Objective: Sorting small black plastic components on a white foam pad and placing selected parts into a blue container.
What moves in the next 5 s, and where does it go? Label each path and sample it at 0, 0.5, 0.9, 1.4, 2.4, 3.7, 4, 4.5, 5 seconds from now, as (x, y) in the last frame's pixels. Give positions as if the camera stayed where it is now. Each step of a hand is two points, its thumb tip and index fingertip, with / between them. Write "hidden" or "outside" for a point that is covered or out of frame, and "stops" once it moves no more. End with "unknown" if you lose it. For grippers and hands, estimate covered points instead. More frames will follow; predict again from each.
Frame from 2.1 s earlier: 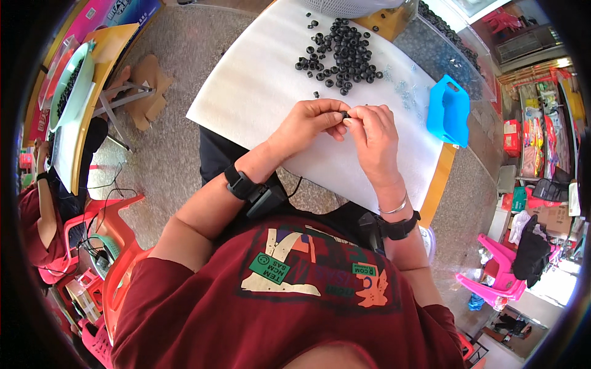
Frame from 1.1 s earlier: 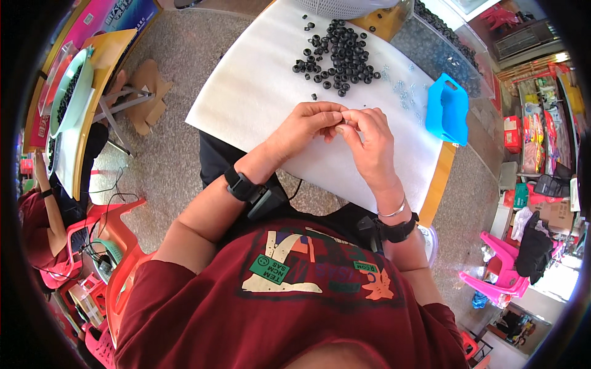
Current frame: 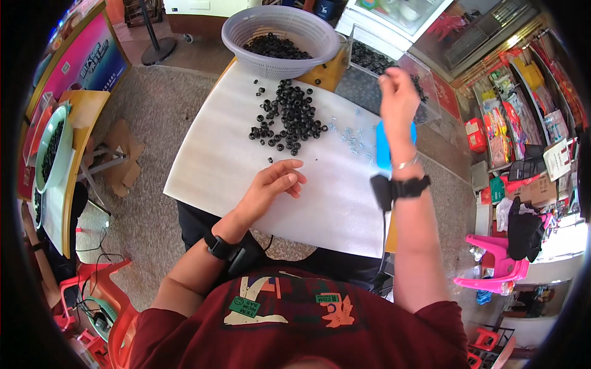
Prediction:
small black plastic wheel: hidden hidden (298, 147) (293, 175) (291, 171) (301, 189) (301, 196) (288, 162) (293, 166)
left hand: (293, 176)/(301, 165) (308, 198)/(315, 194) (296, 177)/(303, 178) (290, 175)/(295, 169) (287, 172)/(295, 166) (293, 184)/(305, 181) (294, 192)/(307, 191) (281, 164)/(291, 156) (288, 166)/(296, 160)
right hand: (381, 81)/(387, 74) (299, 152)/(298, 145) (292, 152)/(294, 145) (314, 181)/(314, 175) (361, 164)/(361, 159) (303, 158)/(303, 156) (277, 161)/(275, 157) (305, 156)/(302, 150) (302, 170)/(299, 161)

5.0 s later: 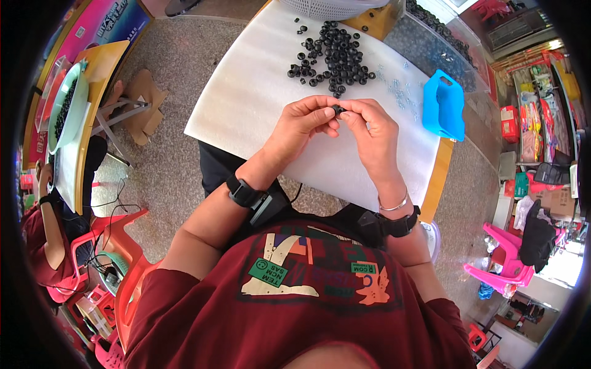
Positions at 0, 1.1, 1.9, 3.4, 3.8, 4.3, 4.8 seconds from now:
small black plastic wheel: (337, 110) (328, 109) (409, 55) hidden hidden hidden hidden
left hand: (331, 109)/(340, 103) (325, 106)/(337, 108) (331, 112)/(337, 102) (327, 113)/(336, 107) (326, 113)/(334, 106) (332, 121)/(339, 113) (364, 116)/(367, 116)
right hand: (347, 115)/(344, 105) (346, 126)/(347, 115) (409, 63)/(413, 56) (432, 136)/(448, 127) (455, 130)/(464, 128) (397, 113)/(400, 111) (371, 121)/(375, 117)

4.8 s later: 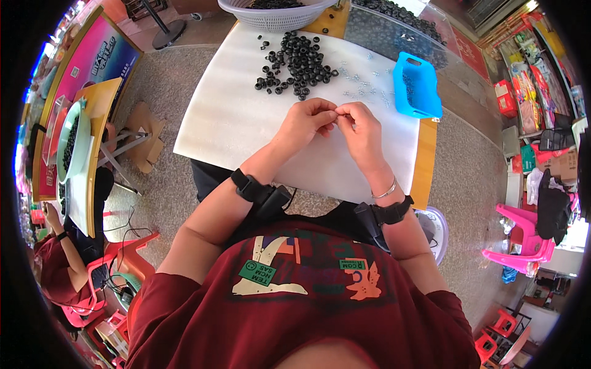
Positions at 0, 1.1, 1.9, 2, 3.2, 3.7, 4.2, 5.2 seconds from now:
left hand: (332, 112)/(337, 112) (332, 111)/(335, 110) (333, 112)/(335, 112) (333, 112)/(335, 112) (336, 117)/(338, 115) (327, 110)/(327, 108) (318, 114)/(325, 109) (333, 116)/(334, 111)

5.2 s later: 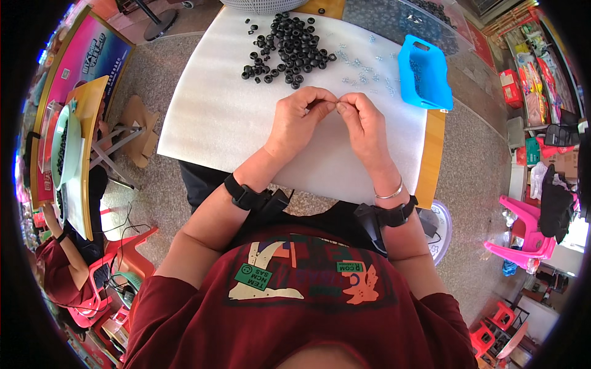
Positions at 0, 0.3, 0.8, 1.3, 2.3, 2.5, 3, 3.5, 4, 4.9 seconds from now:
tangle of small metal springs: hidden hidden hidden hidden hidden hidden hidden hidden (371, 83) (334, 99)
left hand: (330, 106)/(331, 100) (325, 101)/(325, 96) (327, 118)/(334, 114) (327, 115)/(336, 109) (324, 100)/(324, 94) (318, 94)/(318, 88) (322, 102)/(325, 95) (323, 115)/(331, 110) (321, 110)/(331, 106) (327, 98)/(330, 94)
right hand: (341, 106)/(344, 106) (348, 105)/(348, 100) (364, 105)/(363, 99) (358, 87)/(356, 78) (362, 103)/(361, 94) (367, 77)/(364, 71) (367, 94)/(368, 89) (369, 117)/(370, 109) (370, 85)/(371, 80) (338, 104)/(337, 100)

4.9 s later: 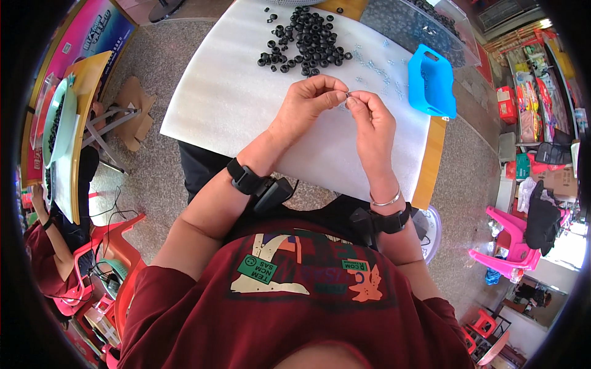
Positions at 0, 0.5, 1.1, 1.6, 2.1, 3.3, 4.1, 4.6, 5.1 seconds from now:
tangle of small metal springs: (348, 96) (350, 98) (355, 107) (347, 107) (347, 97) (355, 83) (358, 83) (355, 93) (350, 95)
left hand: (342, 94)/(345, 91) (344, 98)/(348, 94) (347, 107)/(352, 103) (338, 113)/(341, 109) (338, 98)/(337, 97) (351, 82)/(347, 90) (350, 80)/(353, 93) (349, 94)/(349, 89) (342, 92)/(343, 100)
right hand: (352, 101)/(351, 97) (354, 101)/(352, 101) (361, 112)/(356, 115) (353, 111)/(347, 116) (354, 99)/(346, 107) (361, 82)/(359, 92) (369, 84)/(363, 91) (365, 88)/(356, 101) (358, 93)/(357, 97)

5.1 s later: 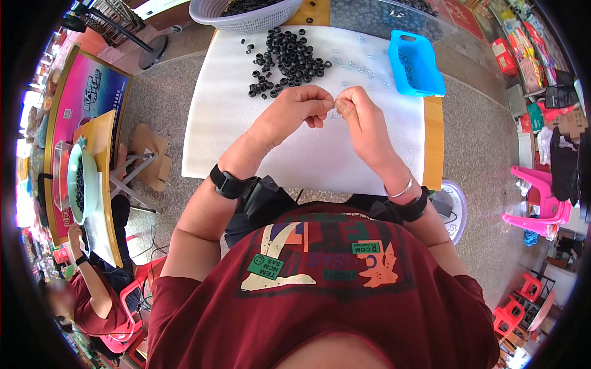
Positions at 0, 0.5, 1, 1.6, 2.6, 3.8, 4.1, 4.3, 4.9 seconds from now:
tangle of small metal springs: (335, 104) (334, 96) (358, 94) hidden hidden hidden hidden hidden hidden
left hand: (328, 103)/(331, 109) (330, 101)/(328, 94) (315, 97)/(315, 97) (327, 95)/(331, 90) (309, 107)/(310, 103) (316, 90)/(320, 88) (314, 95)/(319, 90) (313, 96)/(318, 92) (325, 99)/(330, 96)
right hand: (341, 100)/(343, 104) (338, 96)/(343, 102) (363, 97)/(363, 91) (374, 107)/(372, 101) (355, 98)/(352, 94) (366, 140)/(366, 135) (361, 137)/(362, 135) (365, 142)/(367, 140) (356, 112)/(356, 108)

